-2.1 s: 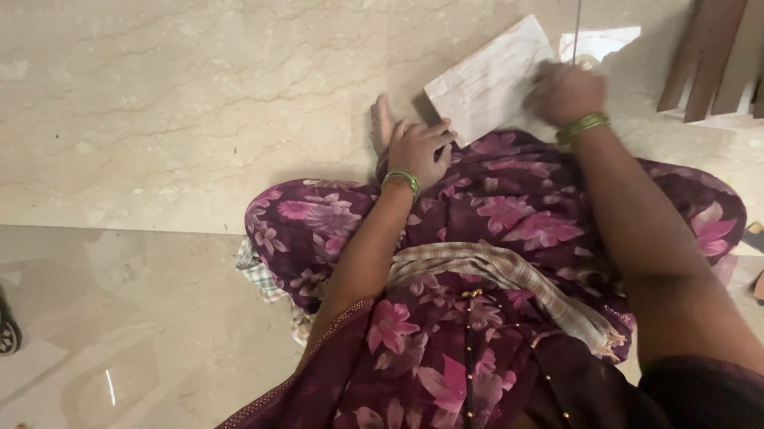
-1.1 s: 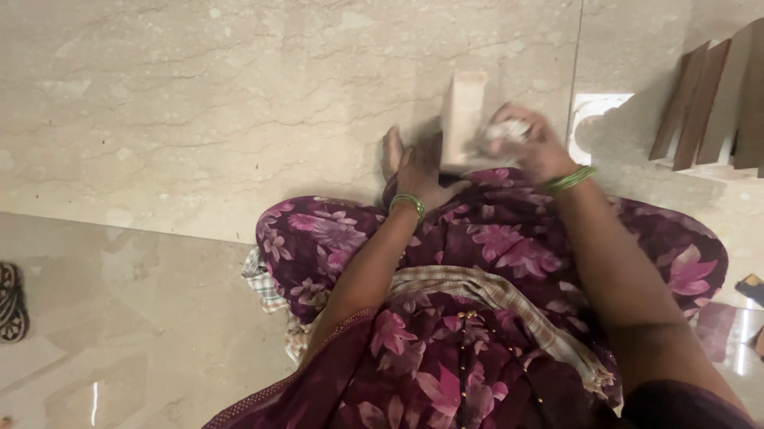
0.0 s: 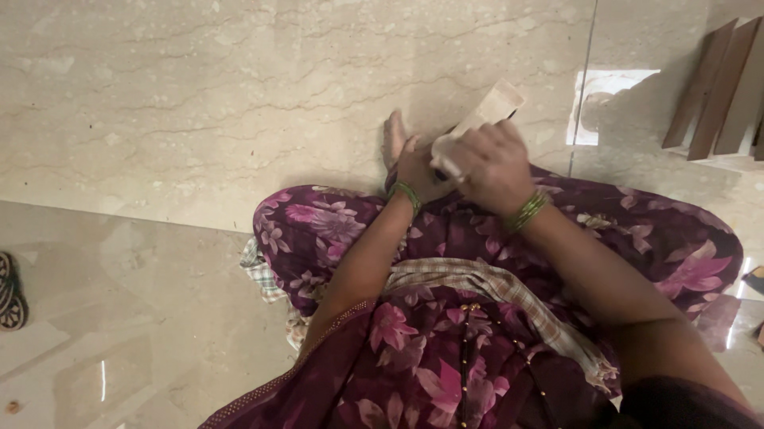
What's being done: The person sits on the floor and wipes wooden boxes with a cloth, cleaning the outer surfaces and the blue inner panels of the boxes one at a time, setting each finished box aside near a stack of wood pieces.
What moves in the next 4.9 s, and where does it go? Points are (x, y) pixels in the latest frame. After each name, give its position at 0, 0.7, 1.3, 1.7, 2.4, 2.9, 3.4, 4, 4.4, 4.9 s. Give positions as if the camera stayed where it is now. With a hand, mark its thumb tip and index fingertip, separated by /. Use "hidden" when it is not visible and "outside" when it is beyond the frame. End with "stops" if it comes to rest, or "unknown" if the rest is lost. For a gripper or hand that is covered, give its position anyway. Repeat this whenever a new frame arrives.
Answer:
wooden box with blue interior: (487, 117) (471, 142) (475, 138) (469, 143) (482, 128) (477, 124) (493, 113) (465, 138) (453, 147) (440, 127)
white wiping cloth: (446, 155) (485, 114) (506, 107) (487, 117) (541, 96) (561, 94) (534, 94) (516, 102) (481, 124) (539, 94)
left hand: (466, 177)/(455, 139) (466, 175)/(457, 129) (467, 175)/(461, 129) (467, 174)/(457, 127) (466, 170)/(460, 128) (474, 164)/(433, 93) (492, 130)/(479, 81) (438, 158)/(421, 126) (435, 163)/(422, 135) (415, 135)/(394, 125)
right hand: (447, 159)/(449, 147) (474, 106)/(484, 105) (491, 90)/(497, 90) (480, 103)/(481, 105) (534, 73)/(529, 79) (555, 77)/(549, 80) (525, 94)/(521, 76) (500, 96)/(506, 98) (468, 117)/(471, 113) (532, 88)/(536, 77)

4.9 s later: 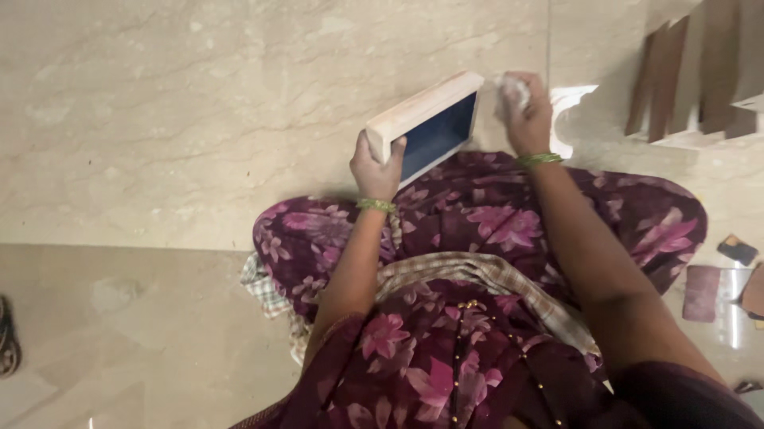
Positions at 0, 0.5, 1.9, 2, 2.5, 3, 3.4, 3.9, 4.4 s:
wooden box with blue interior: (426, 129) (436, 123) (475, 121) (474, 124) (471, 131) (467, 150) (463, 148) (435, 126) (283, 100)
white wiping cloth: (512, 93) (509, 88) (412, 150) (434, 127) (429, 136) (545, 94) (533, 90) (528, 108) (518, 114)
left hand: (404, 138)/(383, 131) (404, 141)/(386, 128) (424, 167)/(407, 141) (427, 171)/(412, 143) (430, 170)/(415, 151) (421, 179)/(415, 164) (415, 180)/(409, 162) (393, 165)/(356, 140) (266, 103)/(279, 120)
right hand: (505, 88)/(508, 78) (504, 85)/(513, 79) (423, 159)/(408, 148) (442, 139)/(428, 132) (442, 145)/(429, 139) (531, 98)/(532, 104) (524, 89)/(519, 88) (519, 108)/(518, 113) (511, 104)/(508, 106)

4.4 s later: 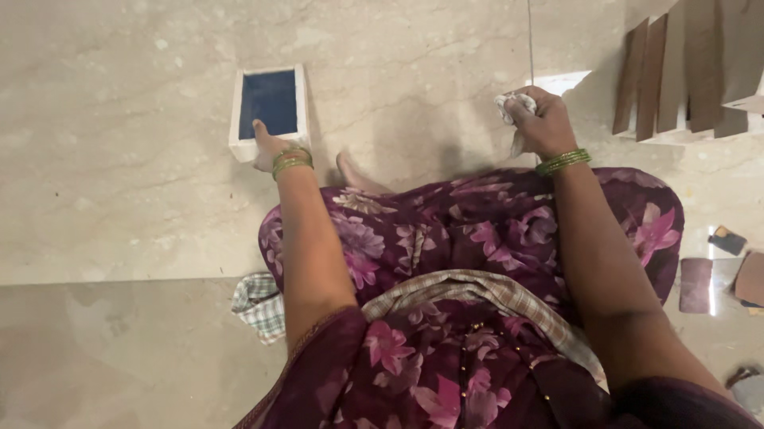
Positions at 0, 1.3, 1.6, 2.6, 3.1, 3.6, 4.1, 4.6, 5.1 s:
white wiping cloth: (514, 110) hidden hidden (535, 77) (422, 155) (455, 108) (510, 77) (468, 105) (434, 131)
left hand: (252, 115)/(267, 129) (345, 114)/(311, 89) (400, 135)/(359, 83) (440, 163)/(422, 144) (434, 159)/(421, 139) stops

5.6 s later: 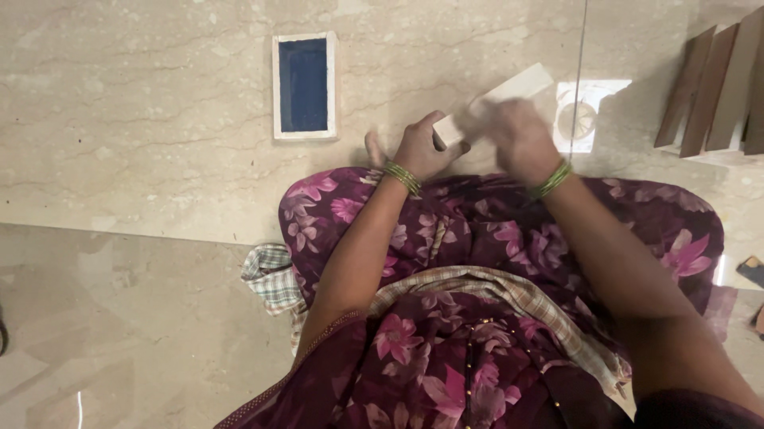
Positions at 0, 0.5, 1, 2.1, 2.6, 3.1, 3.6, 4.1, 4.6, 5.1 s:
white wiping cloth: (475, 119) (548, 111) (528, 89) (540, 77) (533, 75) (485, 88) (544, 90) (535, 91) (467, 117) (478, 123)
left hand: (467, 148)/(449, 122) (460, 153)/(444, 127) (464, 153)/(452, 108) (474, 144)/(451, 105) (473, 143)/(449, 103) (475, 139)/(439, 94) (471, 138)/(436, 97) (474, 149)/(444, 87) (469, 141)/(448, 110) (472, 139)/(451, 115)
right hand: (503, 118)/(480, 108) (561, 98)/(549, 75) (517, 100)/(502, 84) (550, 87)/(529, 73) (544, 92)/(523, 74) (489, 124)/(461, 106) (538, 97)/(536, 68) (531, 107)/(519, 74) (469, 130)/(452, 114) (488, 128)/(471, 122)

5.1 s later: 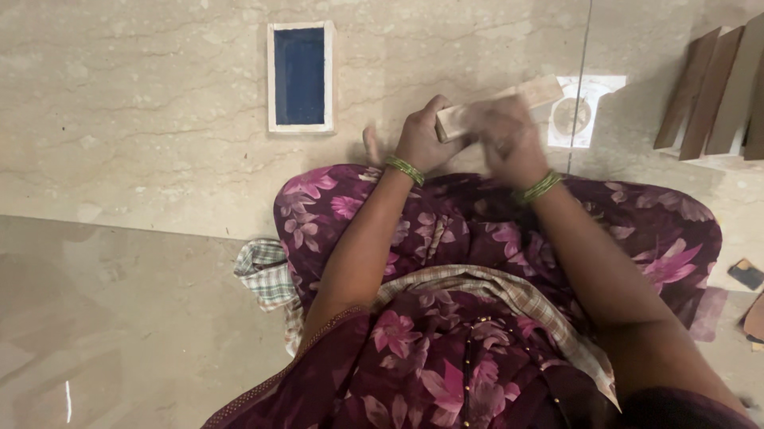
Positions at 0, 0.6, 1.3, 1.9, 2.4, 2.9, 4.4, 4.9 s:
wooden box with blue interior: (499, 107) (500, 105) (483, 104) (474, 106) (474, 112) (477, 113) (481, 108) (482, 107)
white wiping cloth: (480, 122) (457, 116) (456, 134) (451, 134) (497, 93) (528, 89) (541, 93) (545, 83)
left hand: (473, 137)/(453, 112) (474, 135)/(449, 106) (425, 94)/(429, 96) (418, 88)/(424, 91) (423, 93)/(427, 95) (445, 101)/(430, 92) (450, 122)/(432, 97) (448, 123)/(431, 95)
right hand: (489, 126)/(473, 120) (484, 123)/(461, 115) (465, 142)/(445, 140) (473, 148)/(462, 140) (504, 103)/(497, 94) (523, 97)/(518, 85) (543, 98)/(539, 78) (553, 91)/(542, 73)

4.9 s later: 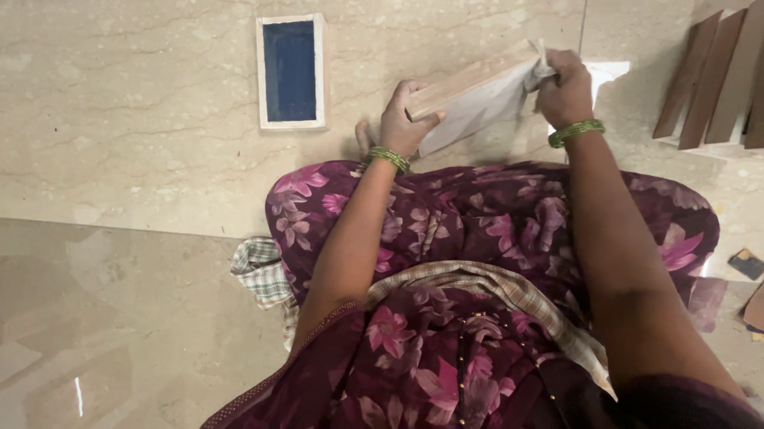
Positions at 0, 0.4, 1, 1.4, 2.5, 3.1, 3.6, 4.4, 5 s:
wooden box with blue interior: (476, 98) (483, 96) (492, 88) (487, 98) (450, 80) (465, 97) (462, 109) (460, 111) (467, 123)
white wiping cloth: (540, 72) (529, 108) (444, 102) (558, 46) (458, 107) (558, 37) (521, 85) (484, 126) (503, 91)
left hand: (442, 115)/(424, 87) (447, 121)/(432, 90) (458, 123)/(439, 96) (452, 127)/(456, 101) (424, 96)/(396, 83) (437, 109)/(400, 77) (441, 133)/(404, 107) (432, 138)/(401, 110) (437, 139)/(416, 114)
right hand: (549, 80)/(537, 62) (531, 98)/(534, 91) (471, 116)/(444, 113) (562, 73)/(546, 45) (461, 132)/(440, 120) (566, 55)/(555, 32) (522, 95)/(513, 76) (498, 134)/(484, 129) (519, 104)/(504, 74)

